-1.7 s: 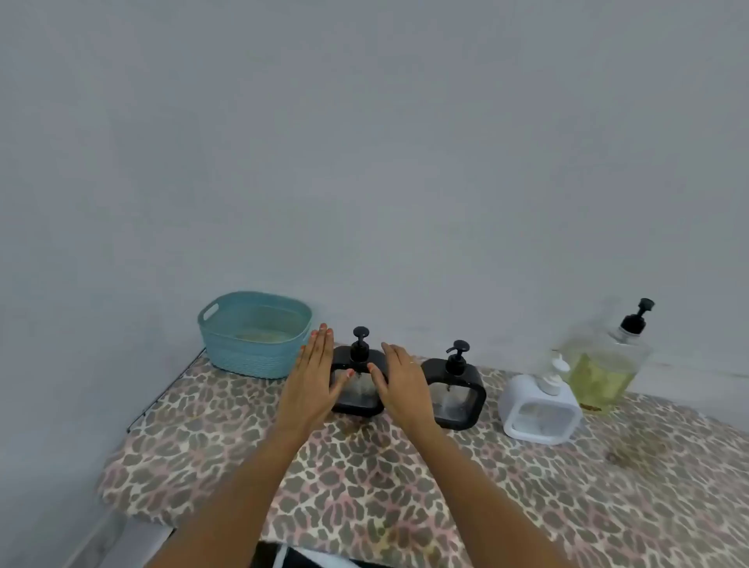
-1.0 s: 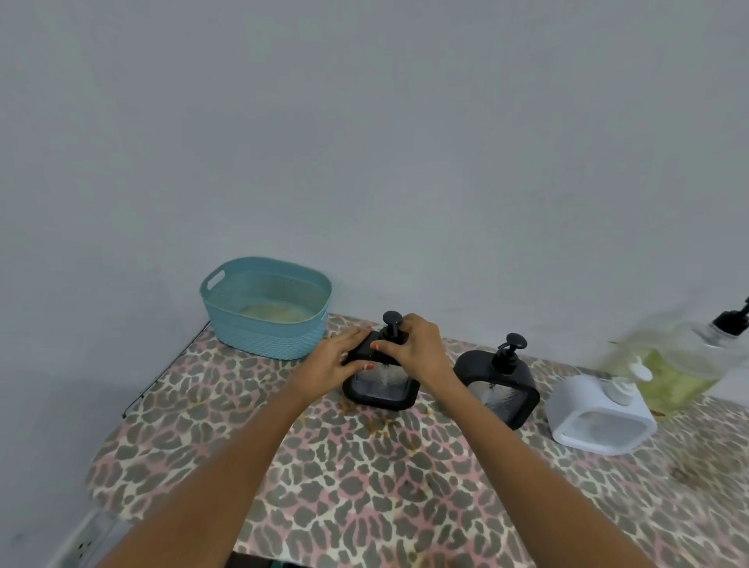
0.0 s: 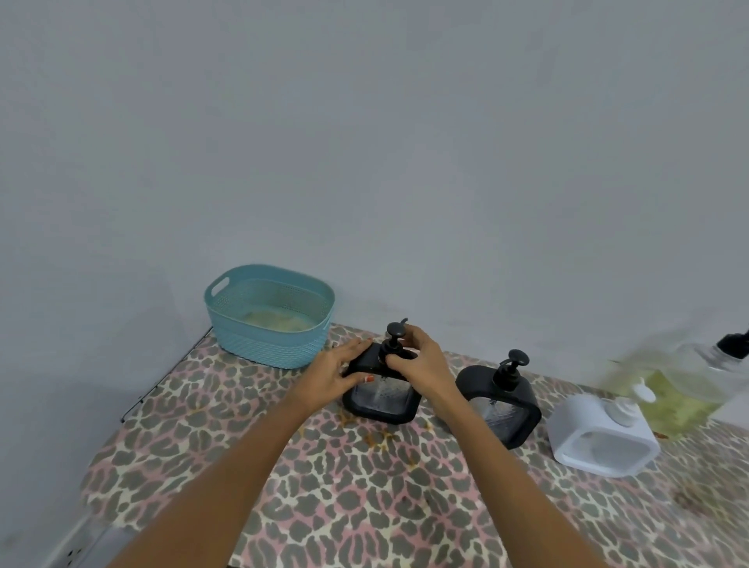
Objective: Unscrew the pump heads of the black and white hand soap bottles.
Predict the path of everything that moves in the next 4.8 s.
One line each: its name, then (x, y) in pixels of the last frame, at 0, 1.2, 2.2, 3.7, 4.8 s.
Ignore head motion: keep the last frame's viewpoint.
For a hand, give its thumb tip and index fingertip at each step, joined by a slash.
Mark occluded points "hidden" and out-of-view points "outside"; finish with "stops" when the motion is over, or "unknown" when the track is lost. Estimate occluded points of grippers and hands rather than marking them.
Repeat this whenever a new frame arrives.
small black pump head: (394, 343) (393, 343) (396, 328) (361, 460) hidden
left hand: (368, 375)/(366, 333) (368, 377)/(366, 335) (369, 375)/(367, 334) (363, 370)/(363, 345) (487, 384)/(483, 351)
right hand: (383, 353)/(391, 329) (378, 352)/(401, 335) (385, 333)/(393, 315) (357, 446)/(365, 445) (510, 388)/(516, 384)

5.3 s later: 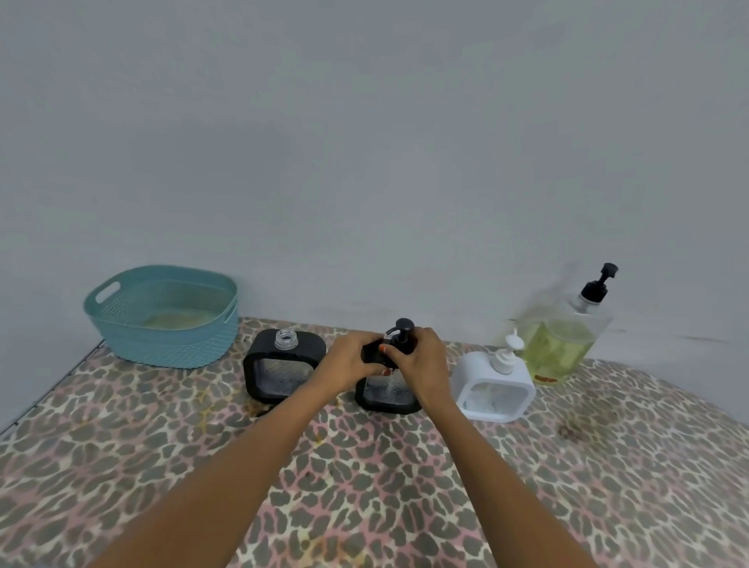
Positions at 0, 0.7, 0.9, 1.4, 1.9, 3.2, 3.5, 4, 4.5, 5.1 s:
small black pump head: (403, 340) (403, 339) (402, 339) (402, 338) (400, 338) (420, 292) (434, 278) (400, 432) (380, 449) (384, 452)
left hand: (389, 368)/(388, 340) (387, 371)/(383, 333) (387, 372)/(383, 334) (386, 372)/(382, 334) (386, 373)/(383, 335) (387, 371)/(383, 334) (386, 369)/(383, 334) (388, 364)/(383, 332) (385, 365)/(382, 333) (390, 355)/(382, 320)
right hand: (384, 341)/(398, 334) (387, 345)/(406, 335) (395, 351)/(404, 327) (395, 350)/(405, 329) (394, 353)/(404, 325) (411, 298)/(426, 283) (425, 281)/(439, 269) (393, 425)/(407, 422) (376, 443)/(384, 449) (394, 428)/(401, 448)

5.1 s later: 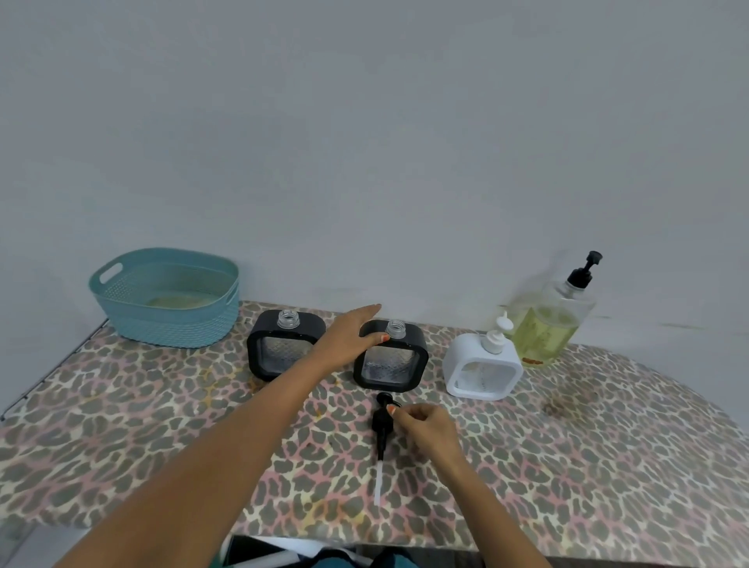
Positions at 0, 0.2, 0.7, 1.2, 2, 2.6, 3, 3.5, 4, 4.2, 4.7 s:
small black pump head: (383, 422) (395, 441) stops
white pump head: (495, 338) (495, 338) (501, 335) (500, 337) (498, 337) (499, 338) (500, 337) (498, 334) (541, 290) (553, 292) (499, 419)
left hand: (387, 334)/(380, 302) (402, 320)/(399, 290) (470, 354)/(468, 327) (475, 368)/(467, 332) stops
right hand: (391, 403)/(396, 422) (417, 386)/(420, 399) (485, 339)/(502, 330) (484, 343)/(495, 339) (486, 345)/(494, 326) (481, 340)/(500, 326) (489, 343)/(505, 326) (492, 341)/(503, 324) (529, 294)/(546, 277) (543, 297)/(557, 280) (494, 417)/(497, 414)

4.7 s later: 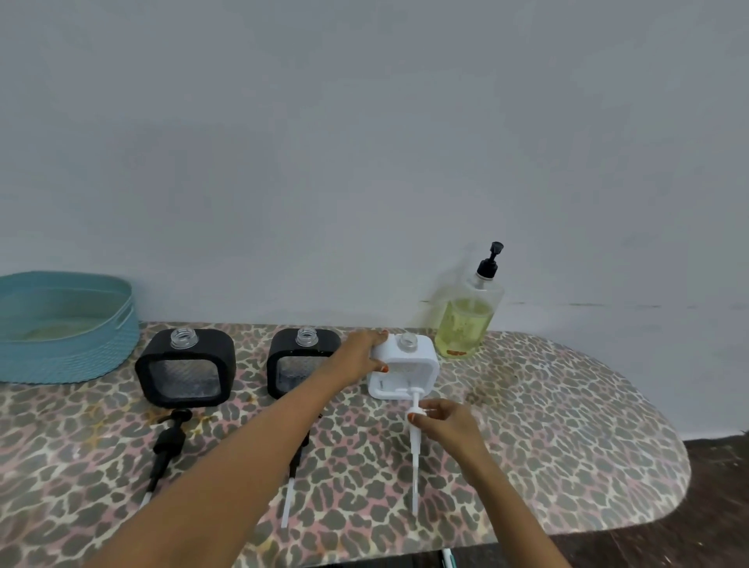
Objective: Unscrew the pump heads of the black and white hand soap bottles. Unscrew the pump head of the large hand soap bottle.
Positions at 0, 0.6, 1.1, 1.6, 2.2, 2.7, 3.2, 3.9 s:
white pump head: (415, 416) (407, 434) stops
large clear bottle of yellow soap: (467, 317) (467, 317) (467, 317) (467, 317) (470, 313) (494, 310) (453, 368) (346, 449)
black pump head with long tube: (487, 268) (487, 268) (487, 268) (487, 268) (487, 268) (508, 263) (465, 275) (373, 358)
left hand: (387, 369)/(382, 330) (387, 367)/(382, 330) (400, 360)/(395, 320) (449, 317)/(438, 292) (478, 305)/(457, 283) (491, 306)/(476, 276) (449, 343)/(431, 301) (353, 428)/(345, 371)
right hand: (409, 414)/(413, 410) (400, 432)/(402, 435) (419, 409)/(426, 409) (484, 322)/(502, 308) (471, 320)/(478, 297) (483, 318)/(505, 284) (438, 360)/(465, 307) (344, 457)/(373, 379)

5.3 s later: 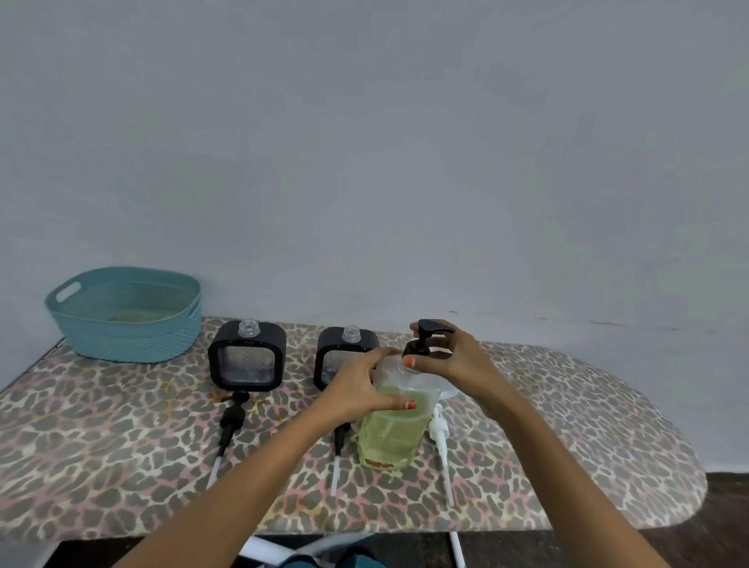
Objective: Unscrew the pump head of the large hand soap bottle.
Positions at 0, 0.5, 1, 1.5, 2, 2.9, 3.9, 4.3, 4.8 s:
black pump head with long tube: (418, 349) (417, 350) (416, 349) (417, 352) (418, 351) (524, 276) (642, 292) (647, 430) (578, 468)
left hand: (415, 401)/(403, 348) (416, 404)/(401, 347) (415, 405)/(402, 349) (413, 404)/(403, 349) (417, 403)/(400, 347) (417, 409)/(403, 351) (421, 416)/(400, 352) (426, 414)/(405, 355) (426, 420)/(400, 353)
right hand: (401, 358)/(411, 325) (404, 361)/(408, 329) (401, 358)/(414, 330) (394, 359)/(414, 326) (394, 353)/(422, 331) (512, 274)/(519, 265) (645, 279)/(650, 278) (643, 420)/(650, 423) (577, 459)/(573, 472)

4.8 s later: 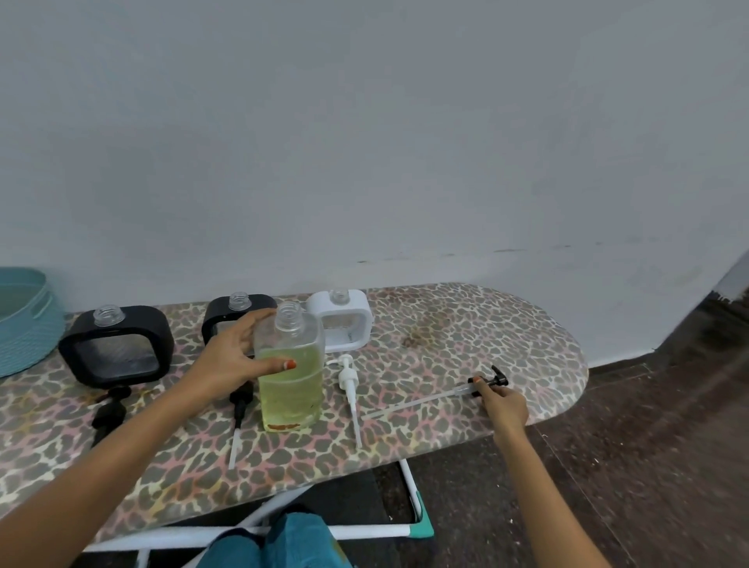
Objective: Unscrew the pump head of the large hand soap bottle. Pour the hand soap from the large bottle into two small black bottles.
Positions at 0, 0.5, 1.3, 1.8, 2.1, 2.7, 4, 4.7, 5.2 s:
small black soap bottle: (117, 348) (117, 348) (117, 348) (117, 348) (115, 344) (112, 337) (122, 427) (137, 438) (145, 434)
large clear bottle of yellow soap: (290, 370) (291, 370) (287, 372) (292, 372) (292, 369) (293, 367) (260, 330) (249, 340) (264, 337)
left hand: (294, 373)/(282, 311) (303, 370)/(284, 310) (299, 361)/(284, 307) (156, 303)/(144, 276) (107, 347)/(76, 300) (113, 344)/(89, 313) (117, 419)/(139, 362) (126, 430)/(159, 371) (141, 423)/(163, 370)
right hand: (477, 378)/(476, 389) (479, 374)/(479, 384) (273, 401)/(296, 341) (278, 402)/(295, 350) (277, 408)/(298, 350) (270, 404)/(296, 370) (244, 367)/(270, 301) (240, 359)/(254, 301) (275, 360)/(255, 299)

